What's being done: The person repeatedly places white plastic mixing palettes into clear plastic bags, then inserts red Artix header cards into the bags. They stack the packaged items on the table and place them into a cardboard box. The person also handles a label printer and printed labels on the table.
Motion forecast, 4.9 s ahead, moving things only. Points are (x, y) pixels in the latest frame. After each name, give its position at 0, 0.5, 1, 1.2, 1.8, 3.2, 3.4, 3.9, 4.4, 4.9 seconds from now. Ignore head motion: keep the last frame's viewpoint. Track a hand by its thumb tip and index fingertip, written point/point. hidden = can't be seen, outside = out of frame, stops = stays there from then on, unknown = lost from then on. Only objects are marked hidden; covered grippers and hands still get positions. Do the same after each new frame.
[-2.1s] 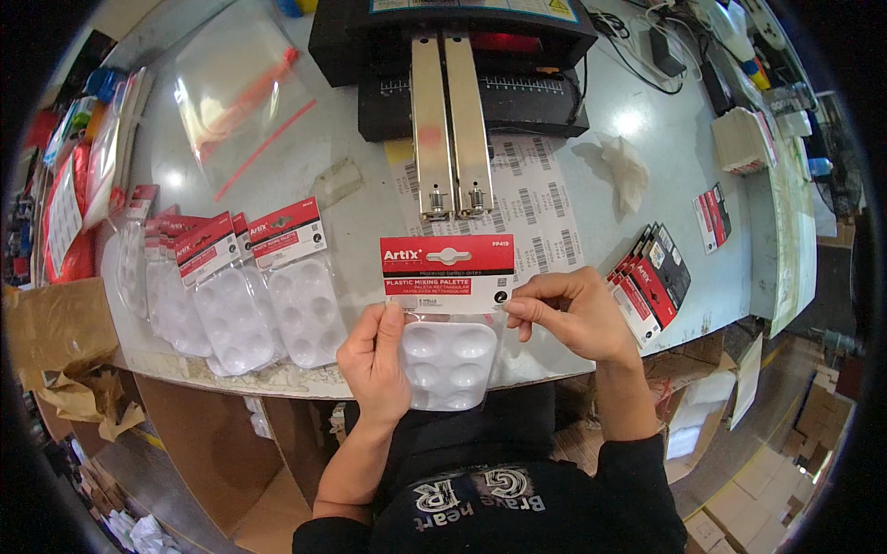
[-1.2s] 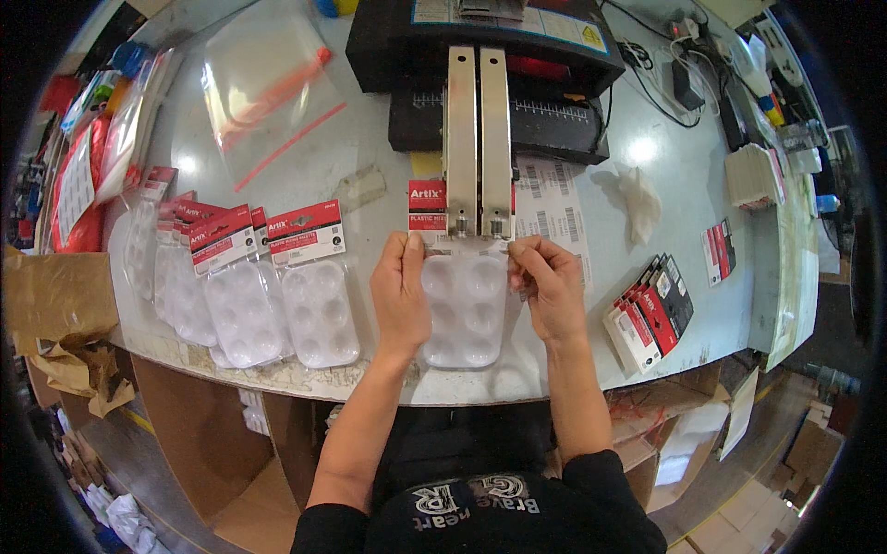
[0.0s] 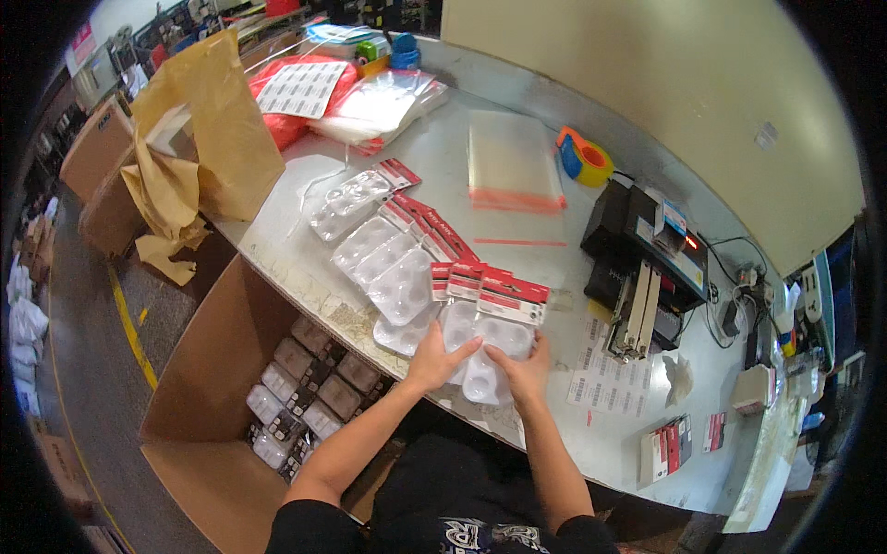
stack of packaged white palettes: (488, 330) (513, 351) (475, 306) (442, 298) (467, 355) (507, 357) (507, 363) (495, 344) (517, 338) (523, 348)
packaged white palette with red header card: (360, 197) (360, 197) (360, 197) (360, 197) (360, 197) (360, 197) (360, 197) (360, 197) (360, 197) (375, 181)
left hand: (478, 341)/(450, 318) (486, 351)/(474, 340) (407, 271)/(360, 230) (421, 299)/(376, 263) (431, 342)/(412, 324) (473, 349)/(475, 337) (488, 389)/(484, 318) (475, 396)/(464, 280) (464, 397)/(485, 309) (369, 198)/(351, 166)
right hand: (488, 347)/(525, 329) (511, 382)/(541, 347) (480, 316)/(478, 304) (442, 310)/(464, 303) (472, 382)/(487, 357) (532, 389)/(557, 349) (539, 398)/(547, 360) (481, 405)/(489, 336) (478, 388)/(492, 332) (479, 390)/(488, 343)

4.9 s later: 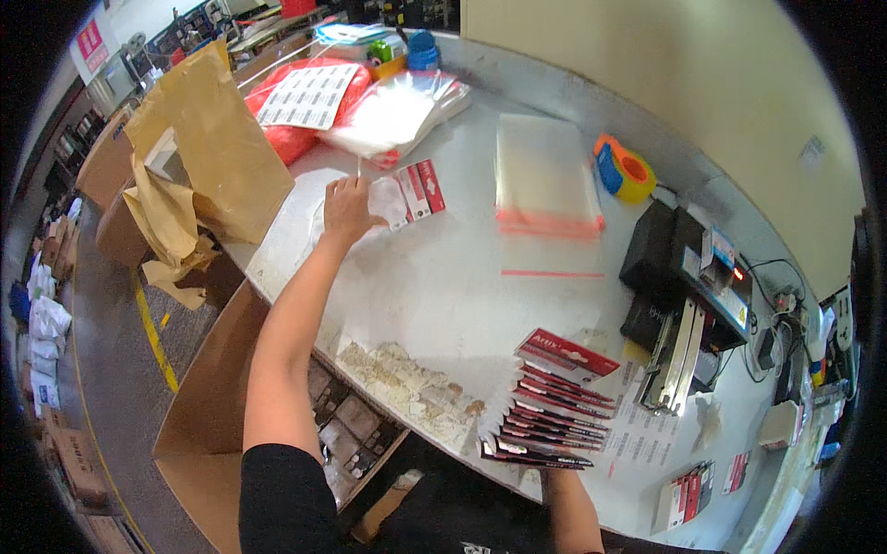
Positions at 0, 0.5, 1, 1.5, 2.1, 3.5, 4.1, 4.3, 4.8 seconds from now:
stack of packaged white palettes: (547, 406) (547, 398) (543, 387) (526, 388) (503, 418) (436, 453) (446, 445) (445, 441) (451, 437)
packaged white palette with red header card: (391, 199) (357, 219) (398, 249) hidden hidden hidden hidden hidden hidden
left hand: (385, 217)/(364, 182) (355, 251)/(325, 208) (393, 267)/(371, 232) (465, 421)/(466, 334) (477, 468)/(503, 412) (449, 474)/(439, 420) stops
right hand: (498, 439)/(512, 385) (496, 437)/(509, 388) (498, 447)/(509, 399) (508, 458)/(517, 396) (490, 482)/(546, 403) (492, 491)/(477, 484) (482, 494)/(492, 480) (476, 499)/(473, 486) (472, 511)/(478, 490)

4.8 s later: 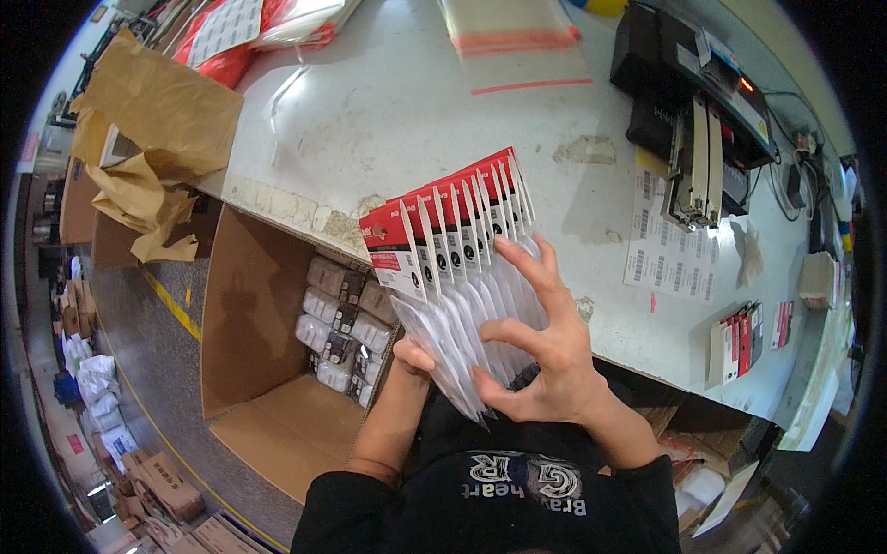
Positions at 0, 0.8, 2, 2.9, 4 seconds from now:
stack of packaged white palettes: (457, 284) (417, 278) (509, 357) (530, 366) (527, 350)
clear plastic bag with red strip: (521, 44) (525, 79) (520, 226) (527, 224) (547, 240)
left hand: (473, 339)/(453, 280) (449, 340)/(424, 293) (479, 423)/(478, 311) (502, 434)/(483, 321) (510, 418)/(501, 347)
right hand: (490, 367)/(490, 337) (534, 132)/(534, 101) (551, 253)/(552, 244) (556, 294)/(559, 291) (529, 379)/(509, 361)

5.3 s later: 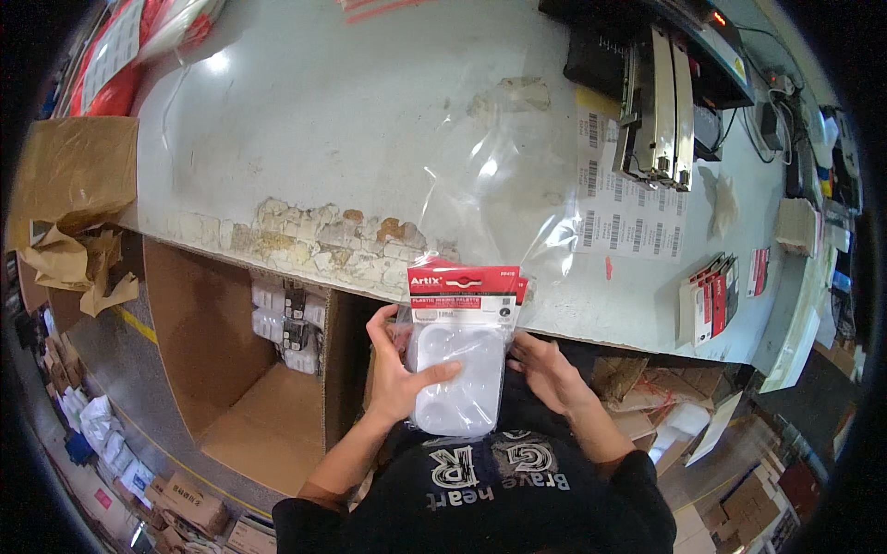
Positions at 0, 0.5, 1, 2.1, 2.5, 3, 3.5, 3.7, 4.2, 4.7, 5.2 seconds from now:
stack of packaged white palettes: (462, 349) (474, 360) (557, 268) (531, 214) (523, 216) (430, 184) (422, 200) (442, 216) (437, 212) (452, 183) (452, 183)
clear plastic bag with red strip: (488, 256) (489, 311) (616, 269) (581, 189) (562, 165) (428, 193) (428, 213) (442, 239) (438, 247) (472, 255) (446, 251)
left hand: (456, 366)/(396, 307) (452, 437)/(414, 352) (514, 398)/(422, 277) (461, 359)/(387, 243) (454, 341)/(379, 242) (408, 283)/(400, 238) (427, 285)/(388, 235) (459, 300)/(373, 259) (461, 286)/(363, 261) (457, 367)/(383, 348) (410, 346)/(400, 348)
right hand: (517, 341)/(496, 323) (475, 408)/(468, 358) (554, 352)/(535, 278) (527, 326)/(495, 248) (511, 284)/(463, 256) (399, 294)/(429, 220) (411, 292)/(414, 261) (557, 321)/(647, 251) (508, 268)/(554, 201) (530, 355)/(576, 336) (493, 389)/(501, 392)

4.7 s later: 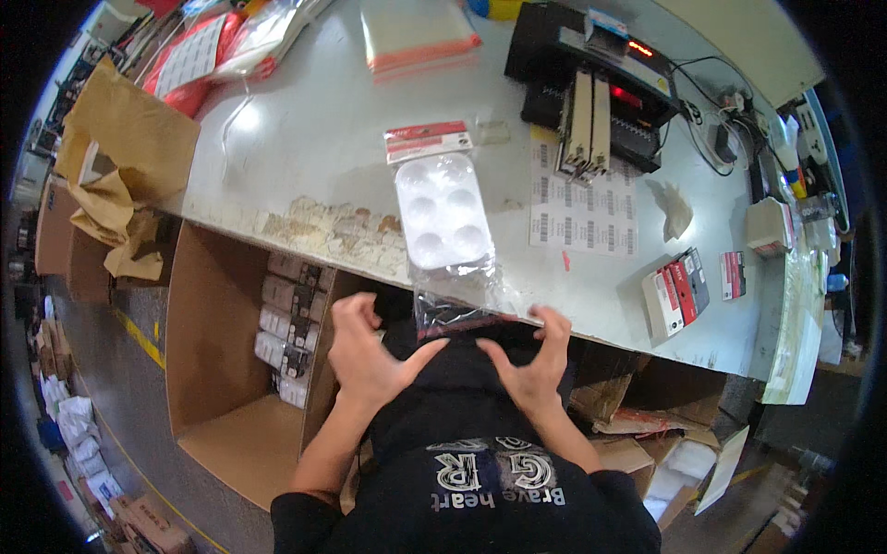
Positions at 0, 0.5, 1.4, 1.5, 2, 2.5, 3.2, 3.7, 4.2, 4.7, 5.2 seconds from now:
stack of packaged white palettes: (438, 197) (438, 197) (438, 197) (438, 197) (442, 251) (441, 377) (446, 347) (390, 208) (387, 198) stops
clear plastic bag with red strip: (445, 229) (429, 237) (445, 237) (445, 237) (432, 281) (437, 377) (447, 346) (395, 208) (390, 199) stops
sheet of barcode labels: (582, 194) (582, 194) (582, 194) (582, 194) (582, 194) (582, 194) (582, 194) (582, 194) (572, 229) (573, 228) (574, 236)
left hand: (432, 332)/(371, 295) (395, 323)/(387, 327) (385, 329)/(387, 312) (392, 329)/(411, 334) (344, 333)/(340, 329) (346, 373)/(350, 379) (409, 391)/(401, 326) (432, 165)/(413, 155) (504, 323)/(512, 339) (520, 309)/(534, 277) (507, 309)/(526, 280)
right hand: (499, 331)/(536, 304) (463, 353)/(469, 348) (672, 408)/(678, 404) (649, 365)/(659, 364) (533, 348)/(543, 346) (530, 349)/(529, 354) (478, 379)/(475, 349) (557, 244)/(558, 222) (552, 323)/(575, 278) (540, 345)/(545, 315) (609, 368)/(609, 365)

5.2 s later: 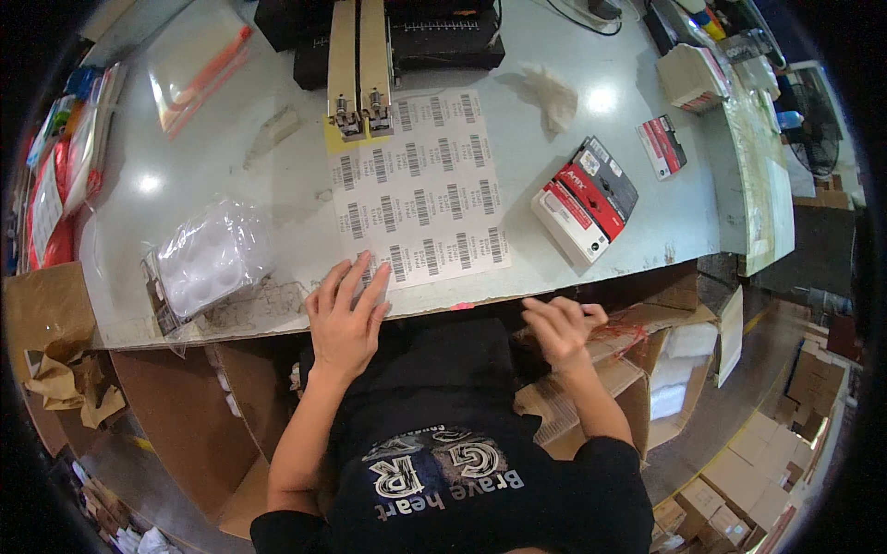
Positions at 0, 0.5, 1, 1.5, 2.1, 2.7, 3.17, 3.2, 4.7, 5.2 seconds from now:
sheet of barcode labels: (417, 191) (412, 193) (421, 248) (419, 259) (402, 257) (411, 263) (413, 262) (414, 263) (232, 243) (232, 243)
left hand: (382, 304)/(385, 267) (386, 299)/(388, 268) (378, 347)/(383, 320) (403, 179)/(380, 147) (389, 167)/(383, 177) (392, 161)/(383, 167) (390, 160)/(381, 164) (390, 160)/(381, 164) (255, 337)/(225, 312) (281, 303)/(243, 271)
right hand: (536, 315)/(534, 312) (477, 314)/(472, 304) (645, 292)/(647, 278) (431, 186)/(440, 152) (436, 188)/(416, 158) (445, 196)/(425, 169) (433, 168)/(421, 161) (432, 166)/(421, 160) (196, 253)/(189, 242) (199, 250)/(196, 234)

